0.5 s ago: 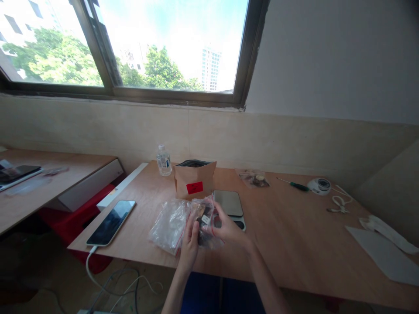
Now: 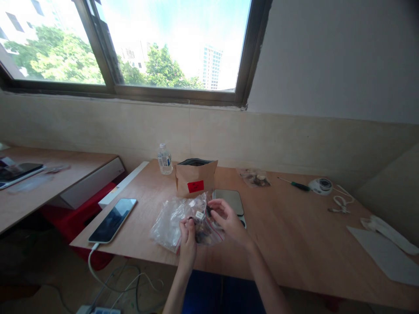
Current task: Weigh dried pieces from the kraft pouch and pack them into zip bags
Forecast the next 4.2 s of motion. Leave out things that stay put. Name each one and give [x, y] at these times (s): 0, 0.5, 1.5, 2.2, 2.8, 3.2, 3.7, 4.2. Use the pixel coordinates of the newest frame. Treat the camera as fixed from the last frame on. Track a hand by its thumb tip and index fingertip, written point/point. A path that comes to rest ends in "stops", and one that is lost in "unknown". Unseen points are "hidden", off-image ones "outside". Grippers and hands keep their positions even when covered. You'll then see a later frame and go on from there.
clear zip bag with red seal: [203, 222] [199, 222] [194, 210] [197, 213] [199, 217] stops
bunch of dark dried slices: [209, 212] [206, 218] [198, 152] hidden hidden hidden hidden hidden
left hand: [191, 221]/[194, 219] [193, 220]/[195, 220] [186, 212]/[194, 209] [188, 214]/[196, 210] [195, 216]/[194, 213] [192, 216]/[194, 217] [194, 216]/[197, 214] [192, 214]/[196, 210]
right hand: [211, 212]/[209, 206] [201, 227]/[199, 208] [198, 155]/[200, 150] [207, 169]/[201, 162] unknown

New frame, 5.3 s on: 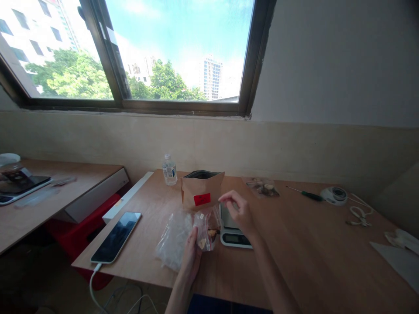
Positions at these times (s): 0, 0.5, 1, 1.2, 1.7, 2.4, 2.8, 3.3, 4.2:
clear zip bag with red seal: [206, 229] [205, 231] [209, 227] [209, 223] [211, 225] [207, 221] [210, 222] [210, 224] [233, 218]
bunch of dark and tan dried slices: hidden [214, 235] [220, 222] [217, 223] [218, 227] [226, 223] [232, 174] [204, 173] hidden
left hand: [198, 228]/[204, 225] [197, 229]/[201, 226] [206, 238]/[205, 222] [209, 238]/[208, 226] [208, 235]/[209, 230] [200, 231]/[206, 229] [200, 233]/[203, 232] [201, 233]/[205, 230] [217, 235]/[218, 226]
right hand: [226, 199]/[219, 200] [211, 246]/[206, 234] [220, 222]/[217, 216] [220, 221]/[216, 217] [214, 234]/[214, 226] [219, 226]/[221, 221] [226, 176]/[228, 171] [199, 172]/[202, 167] [242, 202]/[241, 204]

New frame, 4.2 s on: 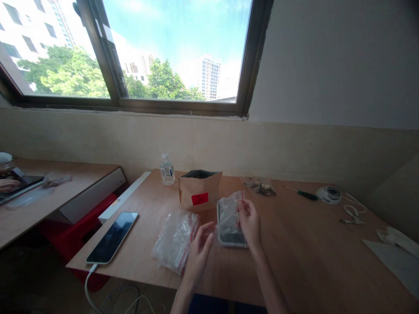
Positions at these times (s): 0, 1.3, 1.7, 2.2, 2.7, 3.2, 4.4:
clear zip bag with red seal: [230, 216] [175, 237] stops
clear zip bag with red seal: [263, 189] [259, 188] [266, 231] [242, 267] [225, 246] [227, 244] [209, 218]
left hand: [214, 234]/[215, 225] [188, 232]/[188, 219] [200, 225]/[202, 213] [237, 253]/[235, 265] [230, 241]/[229, 249] [232, 241]/[232, 251] [211, 228]/[210, 214]
right hand: [239, 201]/[238, 203] [262, 194]/[262, 195] [283, 219]/[285, 220] [245, 233]/[245, 228] [230, 246]/[228, 250] [235, 240]/[230, 245] [213, 227]/[208, 210]

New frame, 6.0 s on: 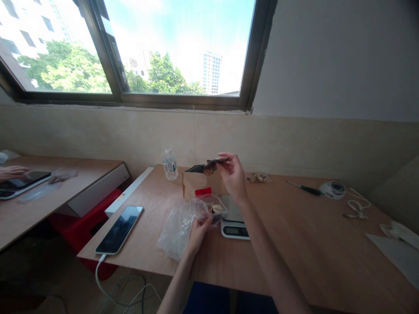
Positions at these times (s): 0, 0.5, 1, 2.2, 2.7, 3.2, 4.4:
bunch of dark dried slices: [214, 164] [205, 170] hidden hidden hidden hidden hidden
pale dried slices: [217, 208] [217, 208] [214, 210] [212, 194] [205, 171] stops
right hand: [218, 164]/[218, 157] [207, 175]/[201, 164] [215, 210]/[209, 209] [209, 202]/[207, 190] [213, 178]/[208, 172] [214, 216]/[208, 215] [217, 203]/[213, 204]

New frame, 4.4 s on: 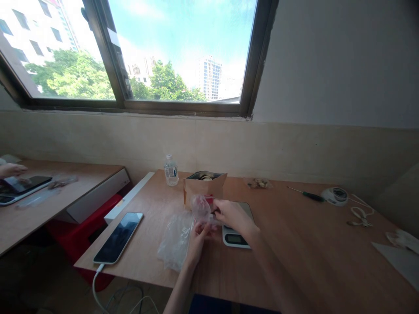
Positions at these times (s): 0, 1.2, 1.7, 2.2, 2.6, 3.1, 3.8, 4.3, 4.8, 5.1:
clear zip bag with red seal: [204, 215] [212, 213] [236, 224] [214, 241] [182, 238] stops
clear zip bag with red seal: [259, 184] [259, 184] [259, 184] [259, 184] [259, 184] [259, 183] [264, 195] [243, 248] [234, 242] [231, 243]
left hand: [210, 224]/[212, 224] [216, 226]/[218, 230] [219, 229]/[226, 226] [207, 213]/[206, 217] [179, 212]/[174, 208] [195, 236]/[194, 222] [219, 225]/[216, 210] [230, 238]/[225, 245] [222, 235]/[227, 241] [226, 238]/[227, 250]
right hand: [218, 210]/[215, 211] [216, 206]/[220, 188] [239, 197]/[234, 200] [228, 210]/[223, 213] [249, 193]/[245, 193] [251, 193]/[247, 188] [274, 198]/[282, 187] [243, 228]/[240, 223] [227, 244]/[223, 237] [229, 242]/[223, 241]

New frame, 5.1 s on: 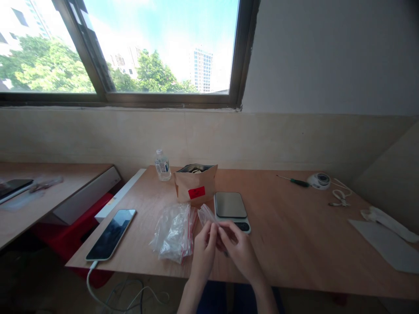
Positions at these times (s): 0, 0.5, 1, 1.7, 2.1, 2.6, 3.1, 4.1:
clear zip bag with red seal: [212, 227] [214, 229] [229, 221] [202, 212] [200, 211] [197, 212] [196, 210] [198, 207]
bunch of brown and tan dried slices: hidden hidden [229, 222] [212, 217] [215, 210] [218, 210] [220, 208] [200, 168]
left hand: [217, 226]/[219, 237] [224, 230]/[223, 241] [214, 228]/[214, 221] [208, 218]/[204, 207] [212, 221]/[210, 212] [209, 219]/[207, 211] [207, 220]/[204, 210] [207, 220]/[206, 213]
right hand: [220, 229]/[214, 229] [228, 225]/[221, 227] [242, 208]/[234, 207] [209, 214]/[202, 205] [208, 208]/[203, 202] [211, 215]/[207, 209] [213, 215]/[212, 207] [200, 171]/[194, 165]

